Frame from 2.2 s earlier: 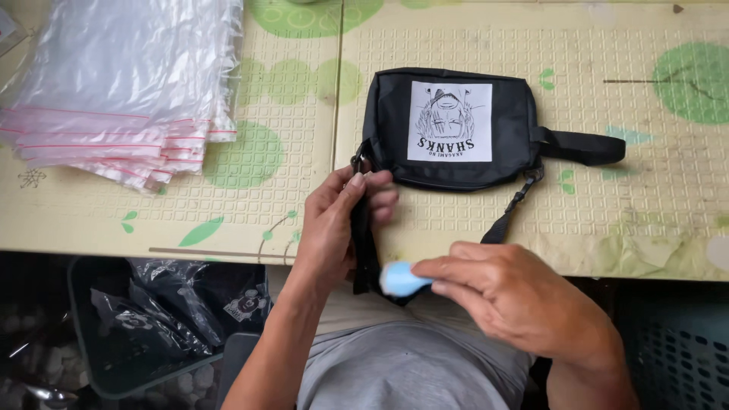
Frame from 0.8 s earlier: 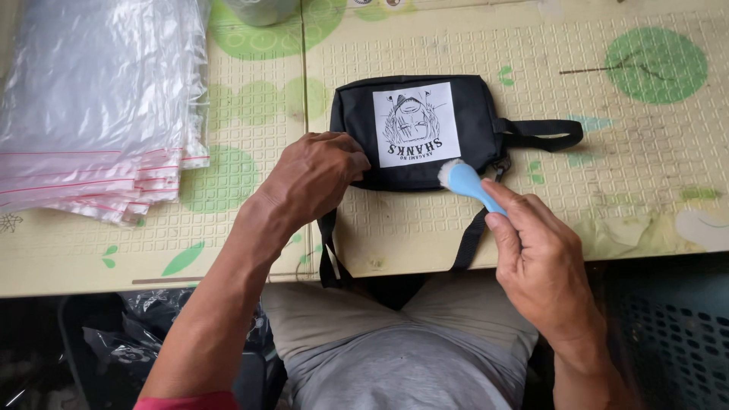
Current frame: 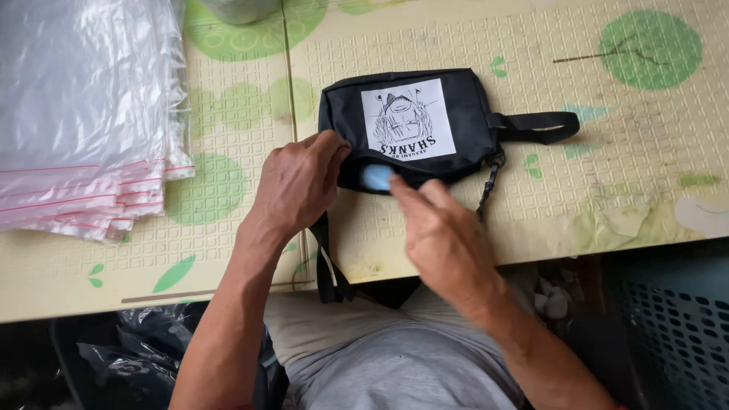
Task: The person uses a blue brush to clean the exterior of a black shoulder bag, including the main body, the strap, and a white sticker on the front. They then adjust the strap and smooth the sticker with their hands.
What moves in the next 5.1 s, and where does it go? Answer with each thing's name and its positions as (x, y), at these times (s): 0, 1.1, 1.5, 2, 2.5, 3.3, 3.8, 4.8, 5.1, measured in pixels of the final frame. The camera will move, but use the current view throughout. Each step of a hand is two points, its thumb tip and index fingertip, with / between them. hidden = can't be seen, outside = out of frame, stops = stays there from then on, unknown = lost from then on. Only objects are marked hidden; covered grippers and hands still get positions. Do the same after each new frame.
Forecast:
light blue brush: (399, 187) (536, 164) (560, 197) (356, 242) (336, 188) (330, 191) (331, 202) (361, 205) (340, 188)
left hand: (341, 151)/(336, 164) (342, 149)/(334, 161) (345, 147)/(336, 159) (342, 148)/(336, 162) (303, 181)/(309, 138) (294, 189)/(302, 167) (294, 195)/(300, 169) (303, 187)/(303, 170) (299, 187)/(302, 172)
right hand: (411, 208)/(388, 186) (542, 178)/(533, 150) (570, 210)/(555, 183) (366, 258)/(348, 226) (353, 202)/(322, 189) (336, 203)/(317, 185) (337, 208)/(316, 193) (370, 221)/(354, 195) (352, 195)/(327, 185)

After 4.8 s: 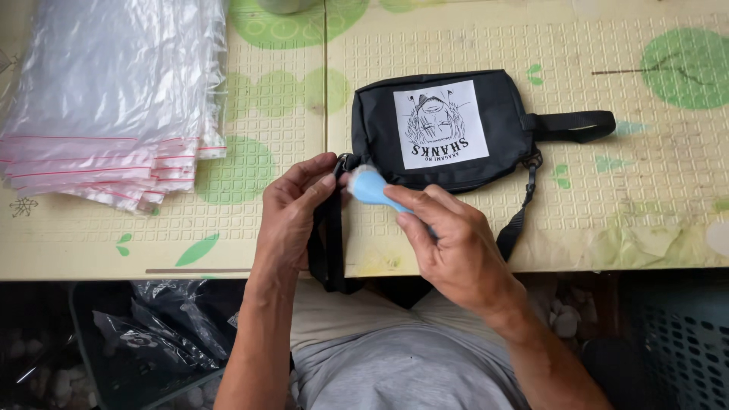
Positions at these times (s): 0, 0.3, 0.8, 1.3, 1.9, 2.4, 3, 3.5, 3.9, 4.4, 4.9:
black shoulder bag with white patch and strap: (440, 130) (442, 127) (443, 126) (443, 126) (446, 121) (444, 123) (447, 121) (449, 120) (442, 114) stops
light blue brush: (392, 198) (372, 180) (395, 161) (368, 197) (381, 173) (384, 191) (410, 142) (603, 162) (529, 173) (628, 137) (631, 142)
left hand: (334, 177)/(334, 161) (329, 177)/(332, 162) (348, 180)/(328, 168) (353, 192)/(334, 173) (358, 192)/(343, 180) (354, 196)/(343, 184) (394, 169)/(382, 151) (390, 162)/(379, 154) (383, 157)/(372, 151) (392, 167)/(391, 145) (387, 119)/(367, 139)
right hand: (400, 216)/(386, 188) (383, 189)/(359, 176) (404, 167)/(388, 151) (385, 209)/(358, 193) (388, 175)/(364, 166) (388, 191)/(372, 187) (412, 154)/(399, 128) (604, 176)/(588, 149) (538, 189)/(528, 159) (615, 158)/(634, 126) (455, 183)/(453, 174)

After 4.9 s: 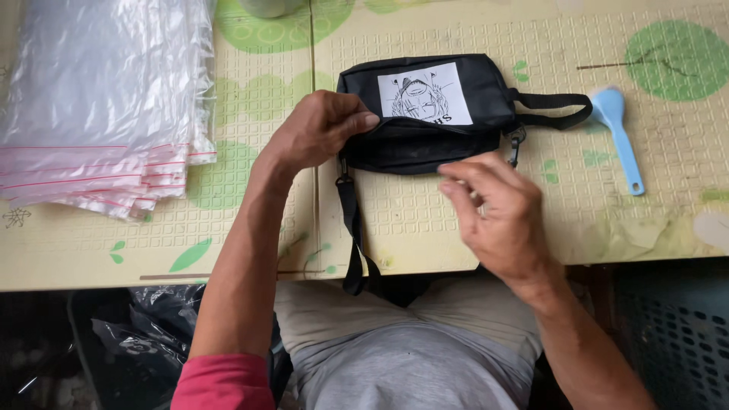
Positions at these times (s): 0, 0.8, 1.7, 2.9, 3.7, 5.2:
left hand: (376, 119)/(357, 139) (357, 73)/(359, 137) (397, 141)/(375, 140) (411, 145)/(399, 142) (424, 142)/(415, 120) (450, 142)/(408, 127)
right hand: (443, 180)/(441, 171) (344, 149)/(351, 140) (409, 180)/(420, 174) (472, 132)/(467, 95) (471, 129)/(456, 104) (490, 135)/(494, 132)

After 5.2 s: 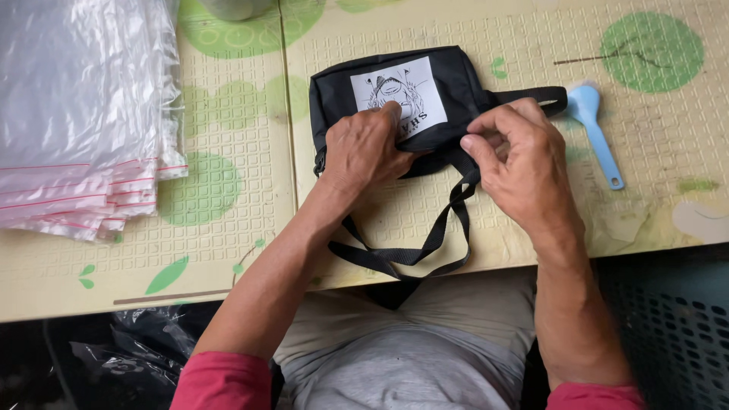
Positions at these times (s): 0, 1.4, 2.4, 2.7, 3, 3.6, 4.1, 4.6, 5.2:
left hand: (428, 144)/(385, 131) (372, 84)/(385, 129) (326, 132)/(352, 141) (355, 102)/(383, 116) (342, 73)/(343, 84) (355, 89)/(350, 101) (259, 67)/(334, 66) outside (366, 5)/(344, 70)
right hand: (468, 137)/(472, 134) (335, 202)/(339, 187) (367, 137)/(364, 134) (362, 108)/(371, 120) (349, 69)/(365, 118) (360, 96)/(366, 93) (376, 79)/(378, 103) (382, 50)/(367, 85) (354, 72)/(360, 73)

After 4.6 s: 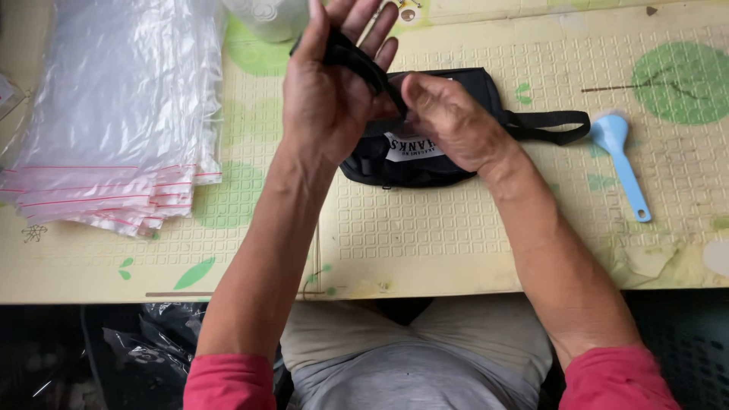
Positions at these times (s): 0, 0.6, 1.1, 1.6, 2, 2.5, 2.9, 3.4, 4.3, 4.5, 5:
black shoulder bag with white patch and strap: (419, 128) (417, 126) (414, 131) (416, 130) (417, 129) (405, 125) (406, 125) (413, 123) (408, 119) stops
left hand: (314, 4)/outside (391, 47)/(369, 100) (330, 131)/(337, 121) (335, 133)/(344, 137) (345, 145)/(329, 110) (279, 126)/(288, 99) (239, 102)/(246, 90) outside (343, 48)/(375, 10) (342, 53)/(373, 24) (322, 35)/(348, 9)
right hand: (406, 83)/(391, 112) (379, 99)/(385, 101) (452, 55)/(443, 15) (345, 142)/(340, 103) (355, 132)/(365, 137) (387, 88)/(388, 116) (391, 110)/(395, 117) (394, 94)/(409, 121) (394, 99)/(368, 77) (398, 117)/(370, 97) (385, 111)/(369, 99)

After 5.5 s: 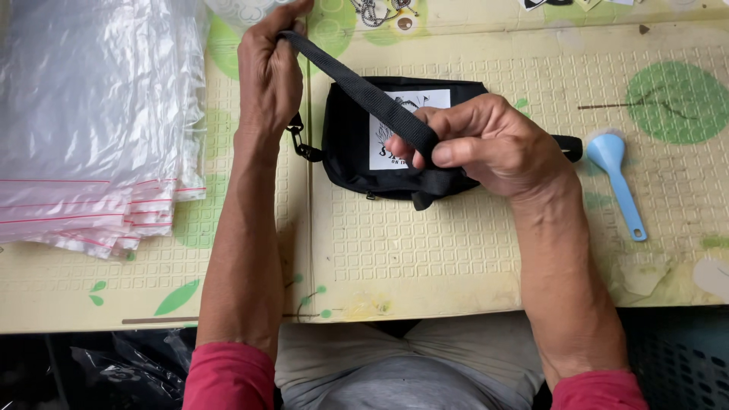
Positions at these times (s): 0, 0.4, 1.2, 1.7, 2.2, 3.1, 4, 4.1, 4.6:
left hand: (292, 28)/(314, 3) (324, 113)/(320, 26) (327, 28)/outside (330, 31)/outside (326, 42)/(348, 21) (348, 42)/(384, 26) (360, 76)/(374, 47) (357, 74)/(375, 49) (349, 66)/(362, 45)
right hand: (437, 157)/(420, 164) (447, 111)/(428, 103) (409, 125)/(409, 120) (406, 113)/(413, 120) (427, 138)/(421, 132) (438, 85)/(423, 92) (397, 132)/(385, 103) (387, 132)/(383, 119) (374, 129)/(372, 123)

